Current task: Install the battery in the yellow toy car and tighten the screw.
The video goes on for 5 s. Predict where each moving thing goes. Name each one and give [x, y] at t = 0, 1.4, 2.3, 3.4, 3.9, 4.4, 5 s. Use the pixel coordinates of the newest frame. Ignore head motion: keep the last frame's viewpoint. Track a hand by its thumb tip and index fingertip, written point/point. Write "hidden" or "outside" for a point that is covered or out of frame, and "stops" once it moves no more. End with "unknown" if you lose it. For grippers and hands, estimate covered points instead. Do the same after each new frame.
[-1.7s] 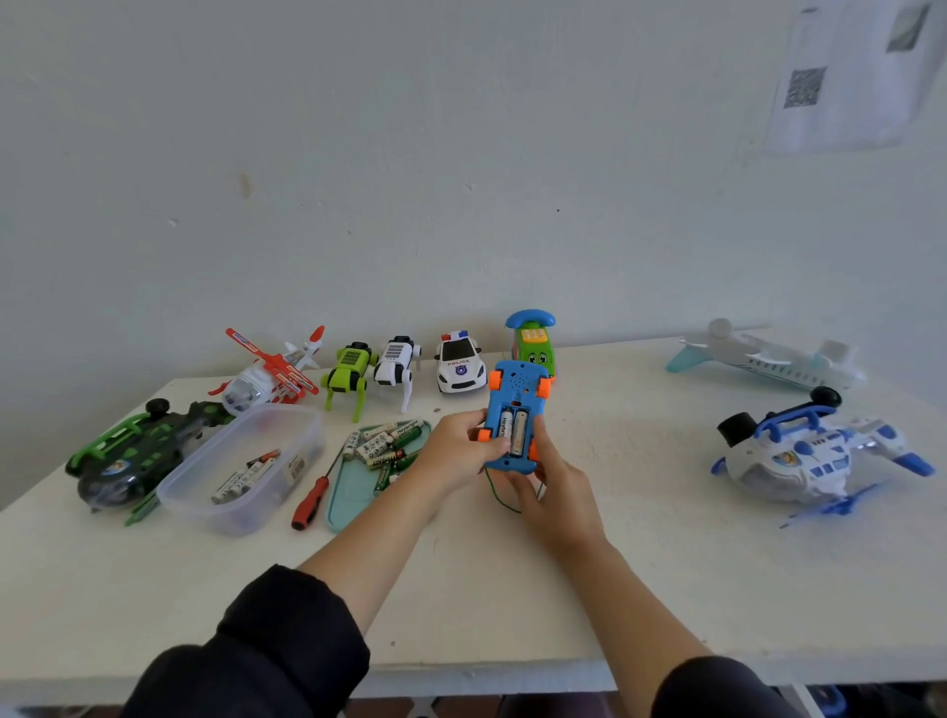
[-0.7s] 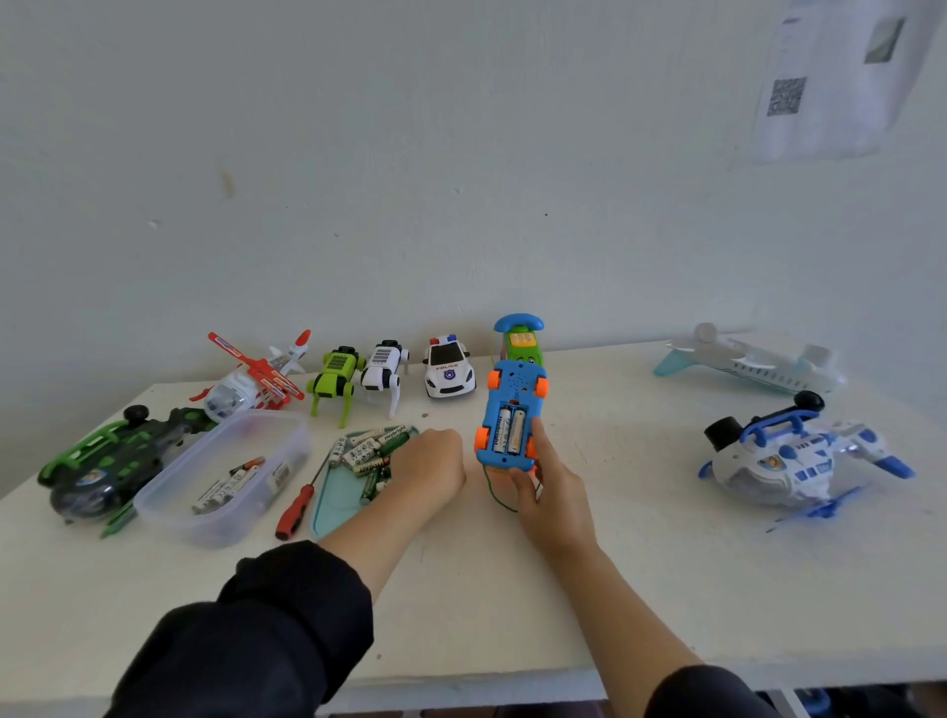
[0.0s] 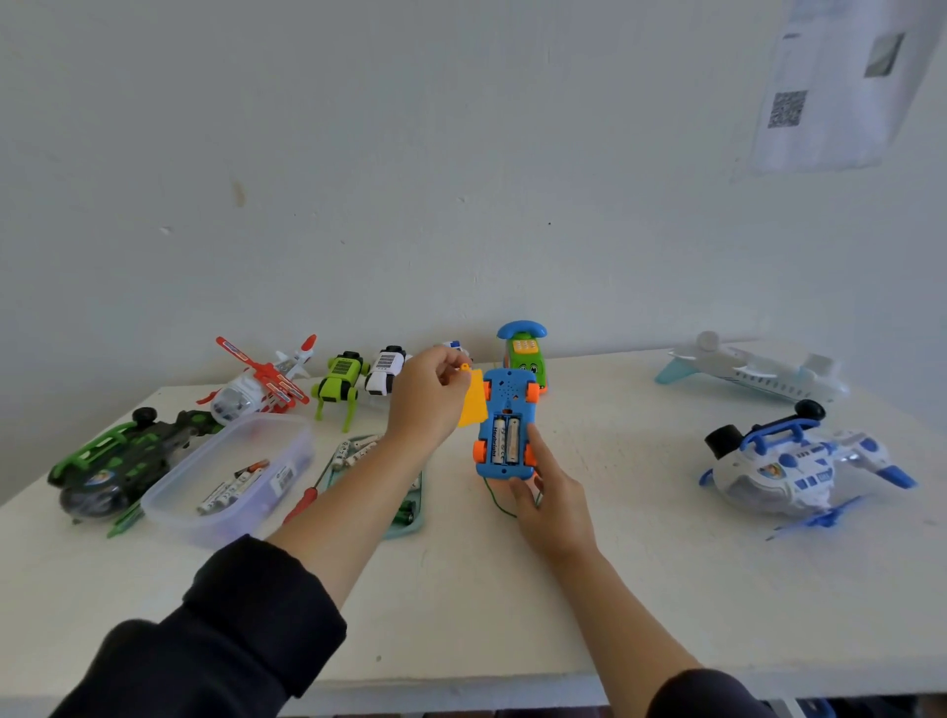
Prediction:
yellow toy phone car with blue base: [507, 423] [507, 427] [504, 427] [508, 426] [507, 426] [521, 423] [543, 430]
yellow battery cover: [472, 397] [506, 440] [507, 441] [508, 441] [506, 442] [528, 424] hidden
left hand: [459, 369]/[469, 364] [502, 408]/[512, 407] [504, 412]/[514, 409] [503, 414]/[515, 411] [501, 420]/[505, 391] [463, 411]/[486, 380] [528, 472]/[518, 415]
right hand: [515, 479]/[527, 420] [515, 480]/[529, 422] [517, 481]/[530, 421] [518, 478]/[530, 421] [516, 480]/[530, 420] [549, 470]/[541, 432] [608, 443]/[580, 458]

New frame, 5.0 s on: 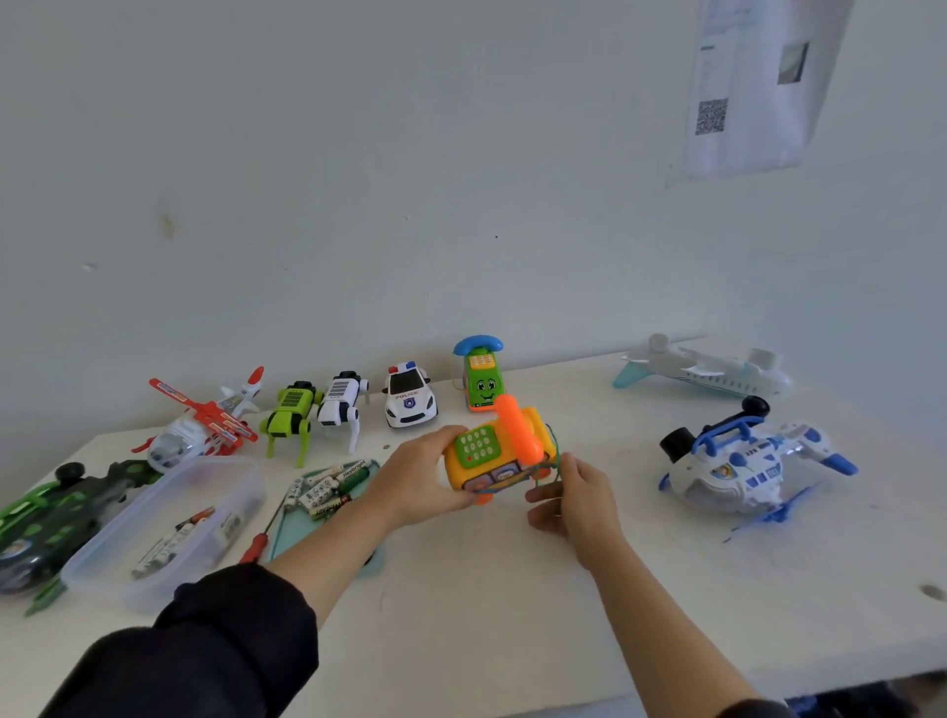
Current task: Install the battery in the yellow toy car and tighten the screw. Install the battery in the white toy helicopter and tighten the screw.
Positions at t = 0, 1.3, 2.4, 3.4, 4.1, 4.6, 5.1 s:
yellow toy phone car with blue base: [499, 450] [547, 352] [542, 361] stops
white and blue toy helicopter: [740, 468] [740, 468] [772, 453] [522, 467] [528, 466] [540, 461] [544, 462]
red-handled screwdriver: [259, 543] [259, 543] [259, 543] [239, 579] [345, 473] [415, 405] [445, 416]
black battery cover with wheel: [678, 444] [678, 444] [701, 446] [516, 483] [543, 469] [563, 461] [571, 463]
left hand: [487, 495]/[473, 436] [571, 359]/[543, 340] [544, 496]/[526, 452] [255, 527]/[259, 521] [316, 441]/[310, 434] [413, 407]/[425, 412] [450, 423]/[452, 420]
right hand: [566, 457]/[539, 475] [607, 429]/[632, 407] [696, 458]/[720, 441] [507, 513]/[515, 464] [527, 524]/[542, 456] [562, 473]/[572, 436] [511, 506]/[545, 439]

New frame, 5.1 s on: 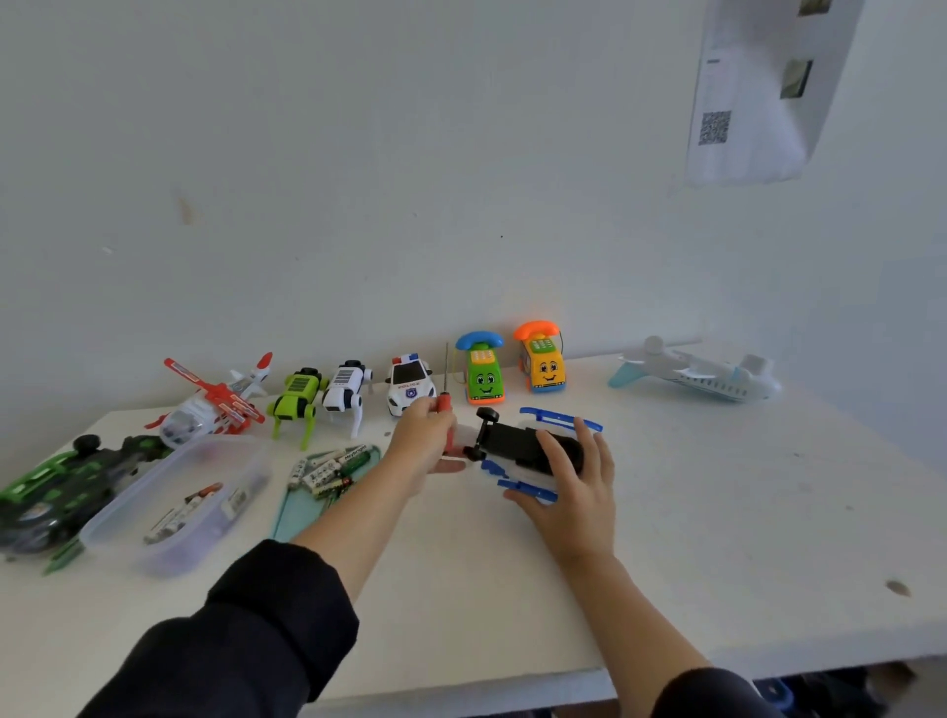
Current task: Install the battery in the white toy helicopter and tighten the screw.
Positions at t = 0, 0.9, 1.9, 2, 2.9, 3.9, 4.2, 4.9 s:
white and blue toy helicopter: [536, 452] [535, 447] [536, 445] [534, 444] [514, 444] stops
red-handled screwdriver: [444, 404] [420, 379] [467, 373] [479, 366] [437, 326] [432, 332] [436, 331] [475, 317]
black battery cover with wheel: [562, 454] [570, 448] [566, 448] [565, 443] [522, 419] [514, 422] [517, 425] [520, 417]
left hand: [448, 411]/[450, 409] [419, 351]/[414, 363] [484, 355]/[470, 363] [499, 354]/[480, 355] [444, 316]/[438, 316] [437, 322]/[431, 322] [446, 323]/[440, 324] [492, 303]/[501, 305]
right hand: [503, 492]/[538, 430] [511, 479]/[547, 426] [513, 482]/[538, 445] [514, 481]/[535, 445] [502, 418]/[501, 408] [496, 423]/[500, 409] [494, 426]/[500, 410] [498, 419]/[503, 409]

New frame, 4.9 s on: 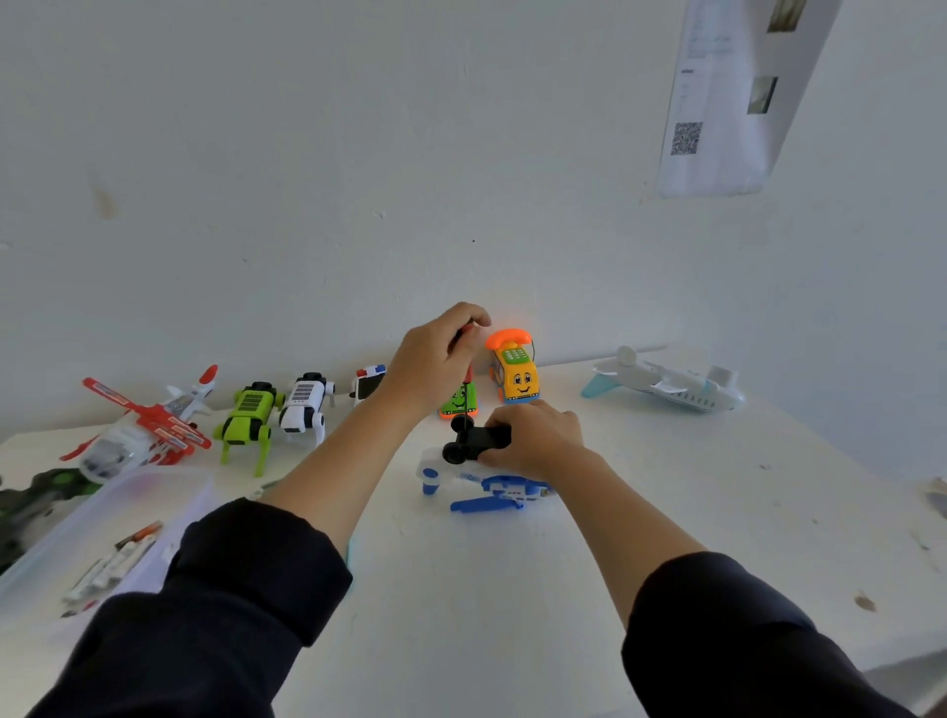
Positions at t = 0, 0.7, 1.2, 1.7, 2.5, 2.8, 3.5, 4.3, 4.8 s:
red-handled screwdriver: [459, 340] [460, 341] [461, 341] [465, 338] [457, 343] [474, 340] [448, 341] [461, 362] [365, 421]
left hand: [476, 325]/[486, 326] [472, 317]/[472, 322] [497, 335]/[462, 342] [486, 325]/[483, 321] [484, 335]/[465, 314] [478, 352]/[484, 328] [459, 345]/[444, 336] [467, 362]/[460, 356] [364, 409]/[351, 405]

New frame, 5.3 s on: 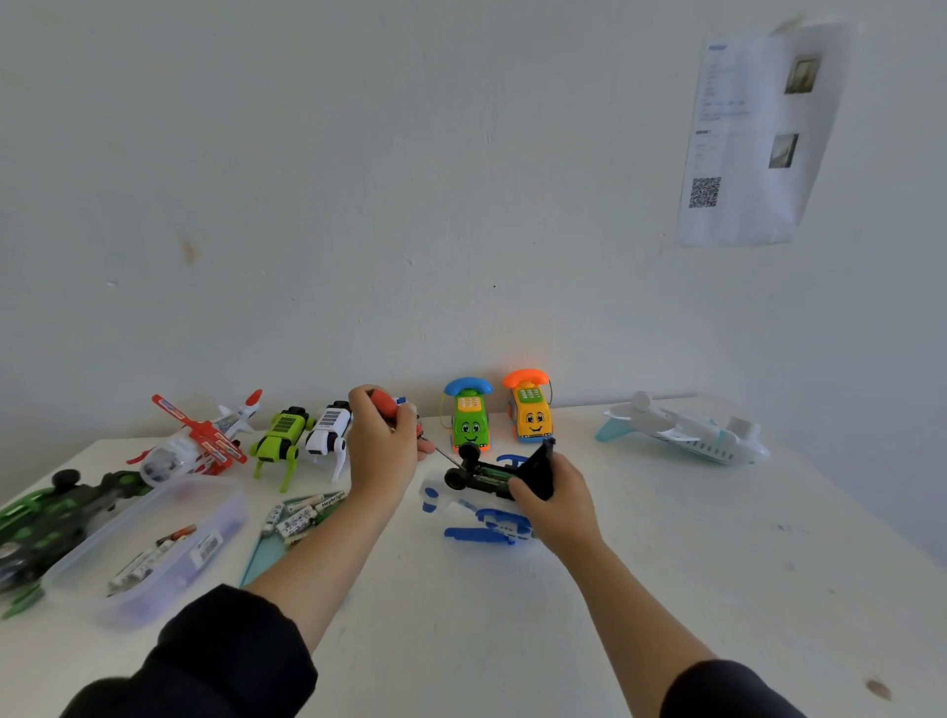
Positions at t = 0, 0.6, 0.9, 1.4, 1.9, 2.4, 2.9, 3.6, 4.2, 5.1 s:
white and blue toy helicopter: [490, 500] [487, 502] [482, 500] [481, 500] [477, 503] [452, 496] [449, 496] [456, 494] [475, 497] [477, 500]
red-handled screwdriver: [397, 413] [442, 410] [417, 404] [392, 457] [450, 481] [341, 496] [239, 509] [333, 447] [427, 411] [435, 409]
clear plastic box with batteries: [147, 548] [147, 548] [147, 548] [147, 548] [147, 548] [119, 540] [191, 557] [228, 552] stops
black battery cover with wheel: [539, 469] [514, 473] [513, 471] [517, 469] [502, 472] [489, 464] [493, 459] [501, 457] [505, 463] [502, 464]
green battery: [491, 483] [474, 484] [472, 483] [476, 476] [469, 481] hidden hidden hidden hidden hidden
green battery: [494, 471] [479, 472] [478, 471] hidden hidden hidden hidden [456, 468] [467, 470] [468, 473]
left hand: [397, 403]/[390, 403] [446, 409]/[441, 404] [422, 401]/[415, 396] [385, 446]/[395, 447] [453, 482]/[456, 475] [253, 468]/[247, 475] [216, 532]/[216, 526] [336, 459]/[336, 463] [438, 396]/[437, 408] [444, 396]/[441, 407]
right hand: [510, 481]/[520, 475] [488, 483]/[505, 470] [488, 481]/[508, 469] [493, 480]/[508, 468] [481, 487]/[493, 476] [468, 477]/[480, 469] [471, 472]/[484, 466] [477, 472]/[488, 463] [489, 487]/[497, 458] [486, 489]/[488, 459]

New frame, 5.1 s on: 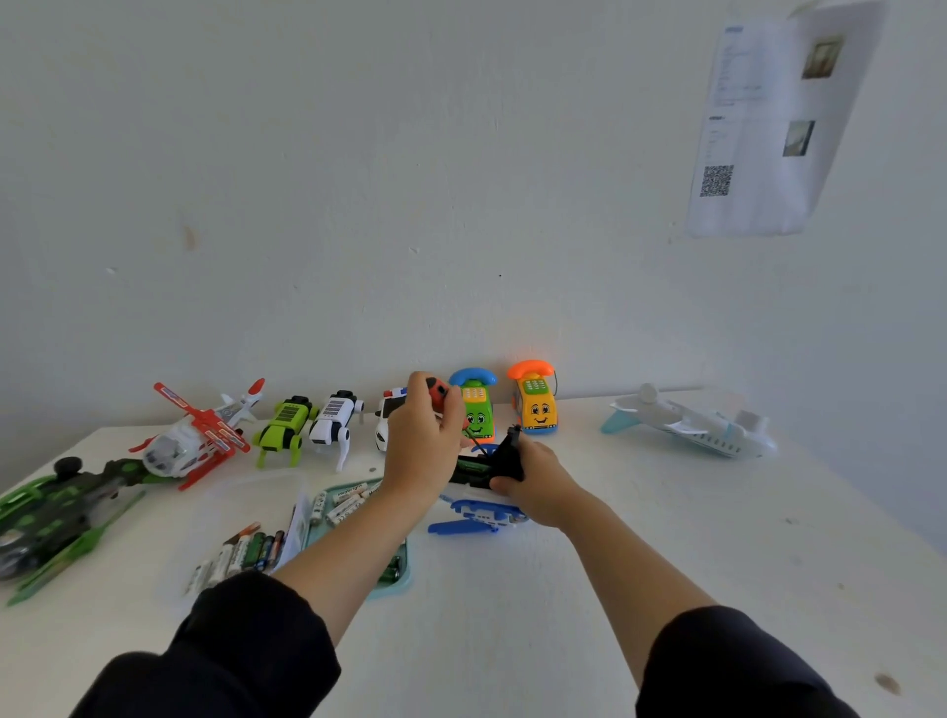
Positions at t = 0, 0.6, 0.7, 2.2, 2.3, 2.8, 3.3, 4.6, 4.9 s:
red-handled screwdriver: [442, 400] [480, 436] [467, 460] [363, 372] [391, 372] [423, 412] [408, 407] [446, 458] [440, 467]
left hand: [452, 386]/[448, 397] [467, 433]/[470, 442] [469, 454]/[464, 463] [374, 369]/[363, 362] [406, 365]/[394, 365] [434, 407]/[421, 401] [418, 401]/[409, 401] [449, 454]/[451, 453] [432, 466]/[455, 471]

